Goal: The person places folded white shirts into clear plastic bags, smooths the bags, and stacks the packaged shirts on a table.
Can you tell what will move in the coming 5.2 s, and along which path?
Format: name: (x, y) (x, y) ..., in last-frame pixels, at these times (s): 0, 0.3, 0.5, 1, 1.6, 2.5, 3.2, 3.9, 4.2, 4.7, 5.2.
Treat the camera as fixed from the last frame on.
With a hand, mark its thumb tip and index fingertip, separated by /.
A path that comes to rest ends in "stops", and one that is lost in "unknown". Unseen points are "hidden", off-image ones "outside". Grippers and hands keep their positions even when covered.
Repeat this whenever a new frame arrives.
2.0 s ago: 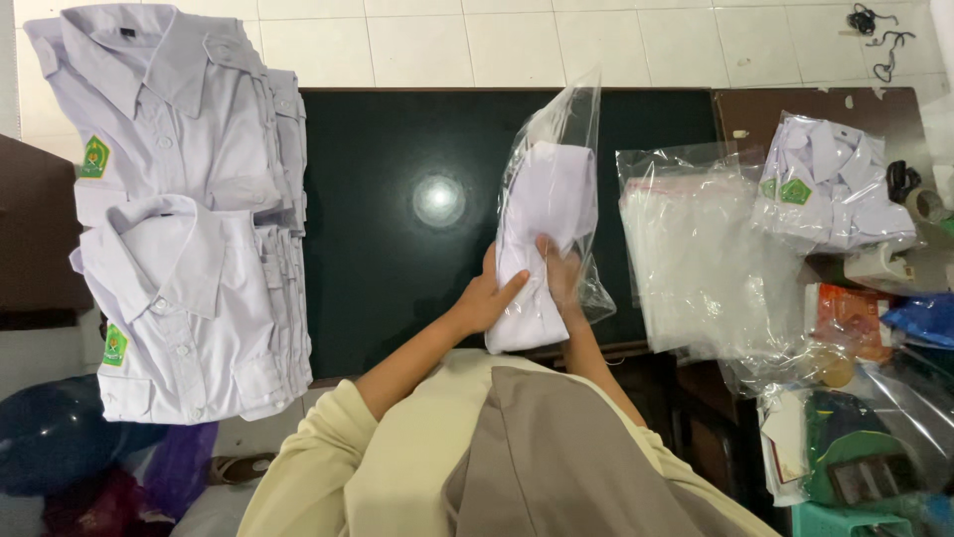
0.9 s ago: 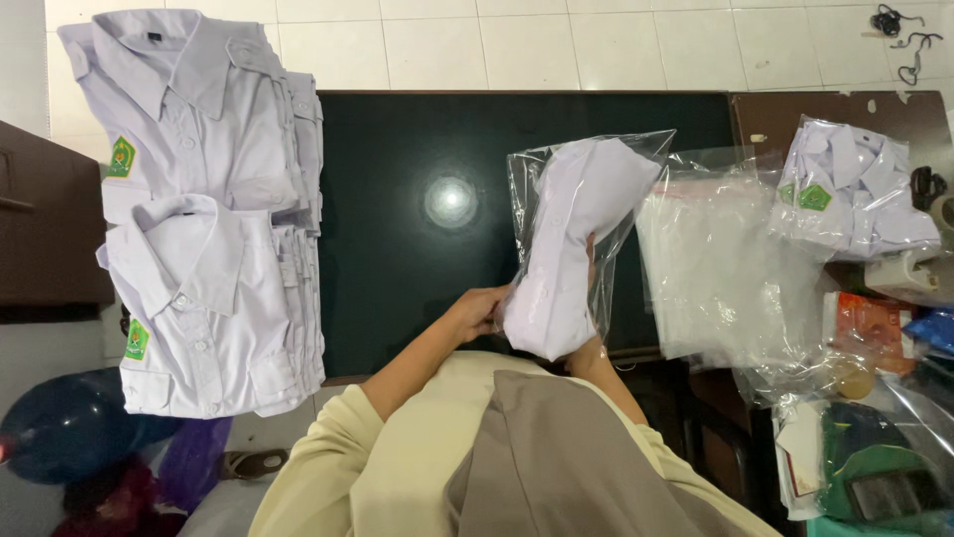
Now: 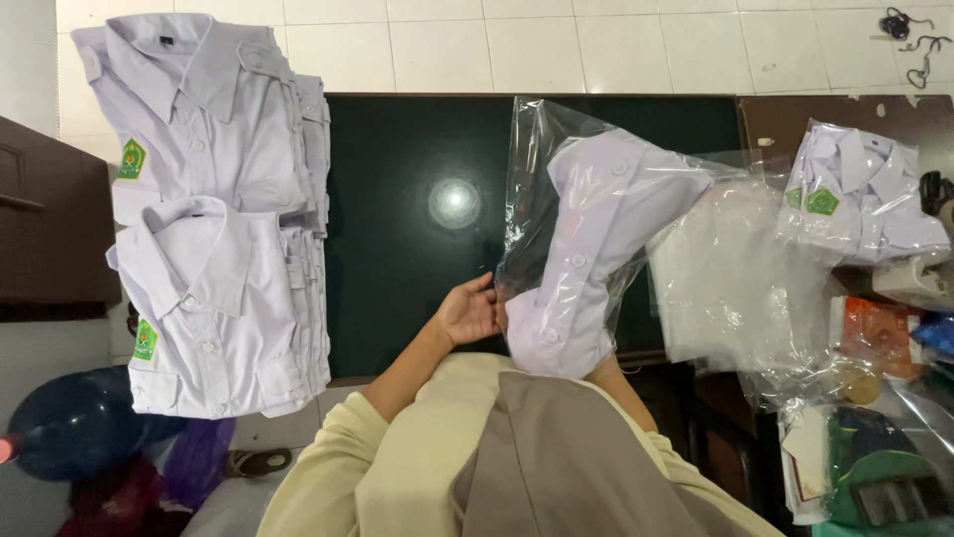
folded white shirt with green badge: (593, 246) (585, 234) (546, 234) (516, 247) (534, 244) (530, 248) (533, 244) (527, 244) (521, 258) (522, 202) (485, 224)
clear plastic bag: (586, 231) (593, 231) (567, 238) (526, 246) (534, 246) (530, 246) (531, 242) (527, 243) (521, 258) (525, 203) (486, 228)
left hand: (496, 285)/(510, 298) (511, 333)/(511, 333) (476, 286)/(490, 295) (512, 306)/(504, 305) (503, 312)/(499, 303) (514, 305)/(490, 298) (514, 303)/(489, 297) (500, 326)/(484, 300) (502, 323)/(481, 303) (592, 340)/(618, 308) (477, 315)/(436, 298)
right hand: (576, 313)/(566, 319) (579, 256)/(584, 250) (554, 247)/(578, 239) (526, 240)/(562, 218) (575, 246)/(580, 222) (508, 249)/(511, 220) (529, 230)/(557, 201) (502, 286)/(508, 262) (504, 359)/(505, 310) (531, 275)/(532, 267) (492, 305)/(502, 302)

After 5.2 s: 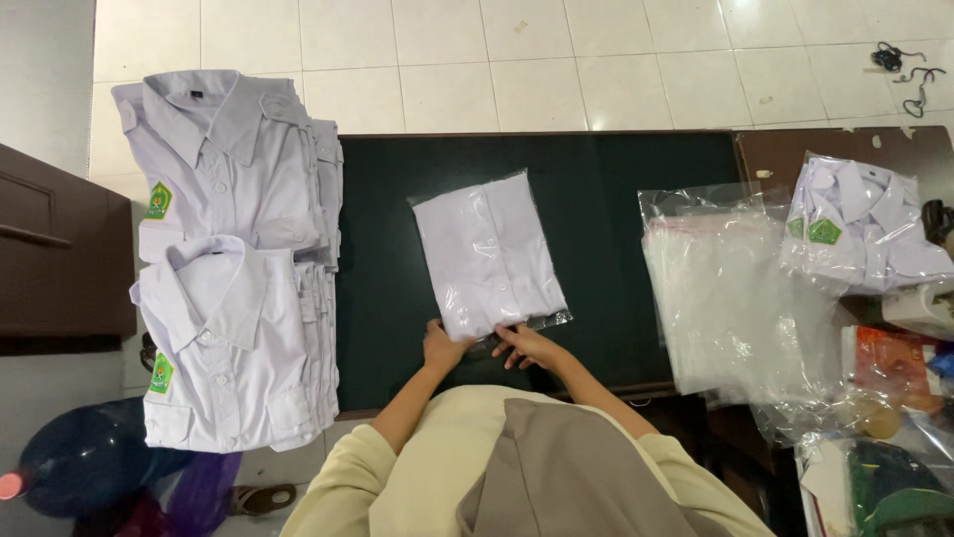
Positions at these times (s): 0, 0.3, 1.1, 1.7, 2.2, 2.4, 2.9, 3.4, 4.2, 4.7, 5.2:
left hand: (480, 343)/(440, 326) (458, 333)/(440, 328) (444, 330)/(430, 324) (469, 344)/(476, 326) (506, 317)/(512, 307) (505, 318)/(510, 314) (491, 355)/(493, 329) (504, 351)/(499, 347) (516, 341)/(503, 338) (513, 339)/(502, 335) (463, 358)/(457, 354)
right hand: (495, 333)/(505, 331) (534, 326)/(556, 325) (541, 330)/(549, 327) (555, 331)/(563, 320) (548, 334)/(545, 328) (542, 337)/(537, 326) (528, 322)/(530, 329) (534, 338)/(540, 340) (554, 328)/(559, 328) (511, 354)/(521, 317) (509, 359)/(517, 319)

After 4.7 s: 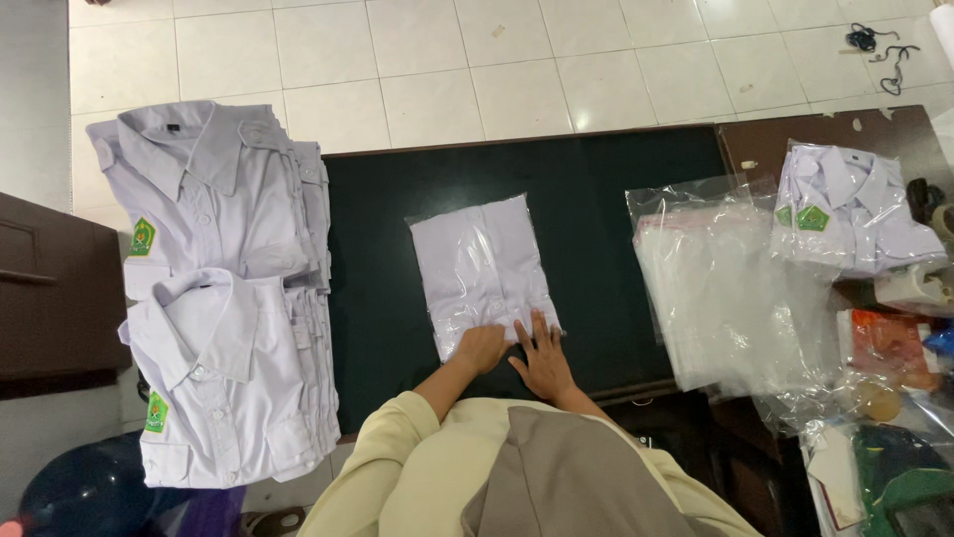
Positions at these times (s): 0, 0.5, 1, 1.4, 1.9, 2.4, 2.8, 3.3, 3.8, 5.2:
folded white shirt with green badge: (483, 276) (481, 275) (479, 274) (479, 274) (477, 273) (477, 274) (478, 272) (485, 295) (649, 325) (851, 219)
clear plastic bag: (483, 276) (481, 275) (479, 274) (479, 274) (477, 273) (477, 274) (478, 272) (485, 295) (649, 325) (851, 219)
left hand: (511, 349)/(500, 346) (463, 372)/(456, 369) (459, 362)/(449, 363) (455, 363)/(434, 366) (449, 362)/(430, 351) (450, 364)/(458, 357) (456, 373)/(467, 350) (496, 368)/(496, 366) (539, 341)/(542, 318) (530, 388)/(570, 335)
right hand: (510, 365)/(517, 328) (509, 371)/(514, 329) (516, 367)/(513, 330) (517, 366)/(514, 331) (517, 365)/(513, 331) (523, 368)/(517, 333) (523, 361)/(519, 328) (512, 365)/(510, 338) (708, 351)/(695, 346) (815, 268)/(862, 275)

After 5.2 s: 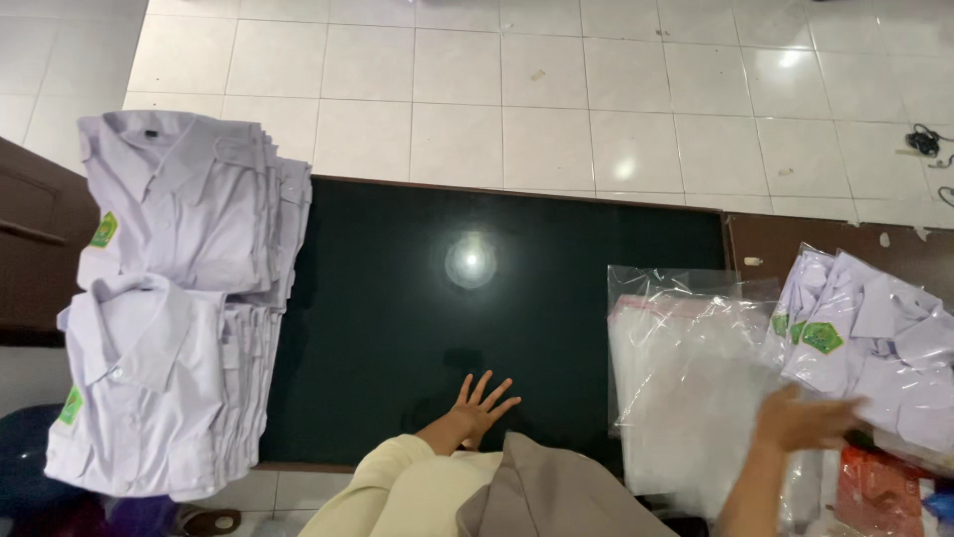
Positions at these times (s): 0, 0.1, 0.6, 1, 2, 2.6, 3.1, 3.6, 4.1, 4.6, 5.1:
folded white shirt with green badge: (142, 388) (142, 388) (142, 388) (150, 388) (332, 390) (431, 375) (431, 375) (426, 378) (432, 378) stops
left hand: (463, 456)/(519, 407) (470, 460)/(519, 407) (225, 439)/(206, 428) (168, 483)/(150, 505) (294, 499)/(309, 471) (387, 427)/(368, 414) (381, 439)/(377, 435) (366, 369)/(357, 365) (380, 342)/(369, 340) (381, 336)/(377, 331) (386, 415)/(374, 385)
right hand: (796, 395)/(844, 416) (665, 388)/(677, 387) (490, 440)/(504, 448) (349, 416)/(359, 417) (373, 409)/(385, 399) (490, 413)/(504, 409) (490, 424)/(498, 429) (481, 428)/(493, 423) (482, 430)/(493, 422) (485, 429)/(495, 423) (691, 426)/(740, 436)

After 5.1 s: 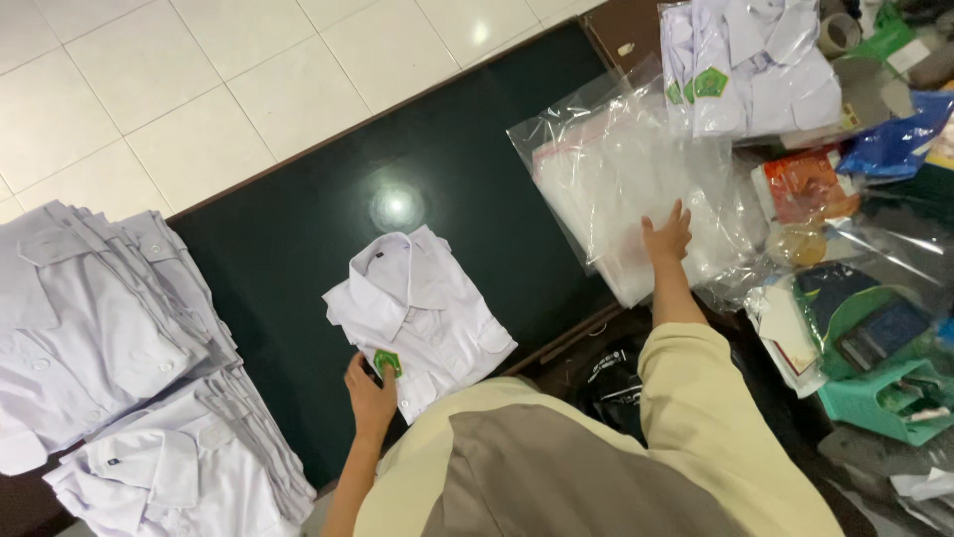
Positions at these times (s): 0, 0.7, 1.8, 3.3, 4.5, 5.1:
folded white shirt with green badge: (417, 319) (436, 293) (417, 327) (422, 310) (504, 288) (496, 303)
clear plastic bag: (656, 201) (688, 189) (398, 251) (298, 332) (316, 339) (316, 339)
left hand: (392, 375)/(364, 358) (429, 353)/(399, 334) (386, 341)/(372, 320) (346, 413)/(350, 411) (422, 346)/(412, 326) (478, 304)/(446, 294)
right hand: (641, 221)/(681, 204) (672, 222)/(686, 221) (420, 291)/(438, 268) (385, 358)/(362, 350) (515, 281)/(536, 249) (505, 294)/(536, 267)

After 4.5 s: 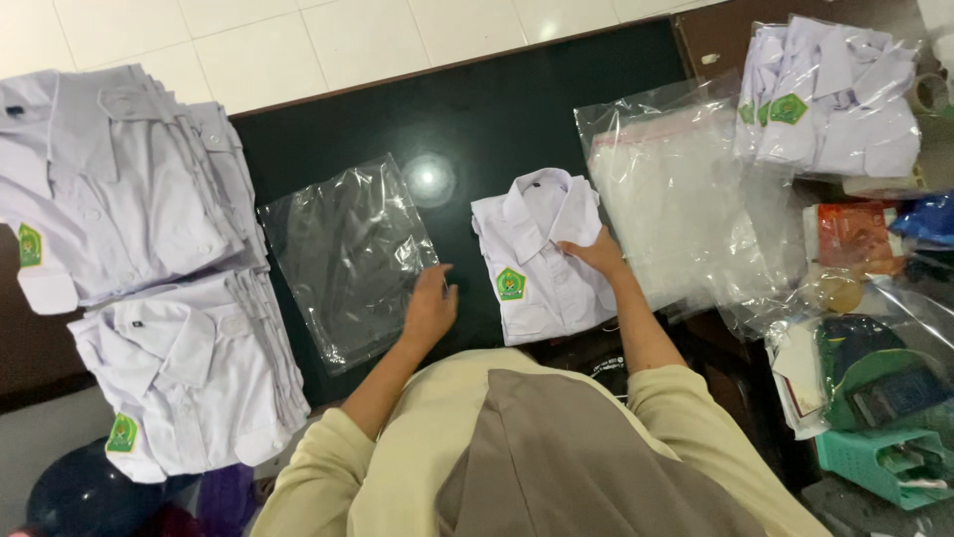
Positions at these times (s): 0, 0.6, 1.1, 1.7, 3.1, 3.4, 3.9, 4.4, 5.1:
folded white shirt with green badge: (544, 257) (533, 269) (511, 265) (532, 266) (520, 315) (514, 313) (524, 289) (493, 260) (522, 242)
clear plastic bag: (352, 261) (352, 261) (352, 261) (361, 265) (400, 239) (397, 247) (421, 244) (457, 218) (526, 202)
left hand: (451, 295)/(445, 274) (513, 267)/(484, 252) (508, 284)/(489, 268) (420, 358)/(413, 315) (432, 289)/(431, 282) (436, 278)/(436, 266) (471, 298)/(463, 263) (532, 335)/(549, 305) (538, 298)/(483, 244)
right hand: (557, 251)/(582, 227) (543, 263)/(578, 245) (485, 314)/(525, 256) (524, 280)/(535, 249) (518, 337)/(514, 316) (525, 334)/(513, 319) (516, 311)/(513, 292) (508, 296)/(512, 273) (523, 252)/(526, 238)

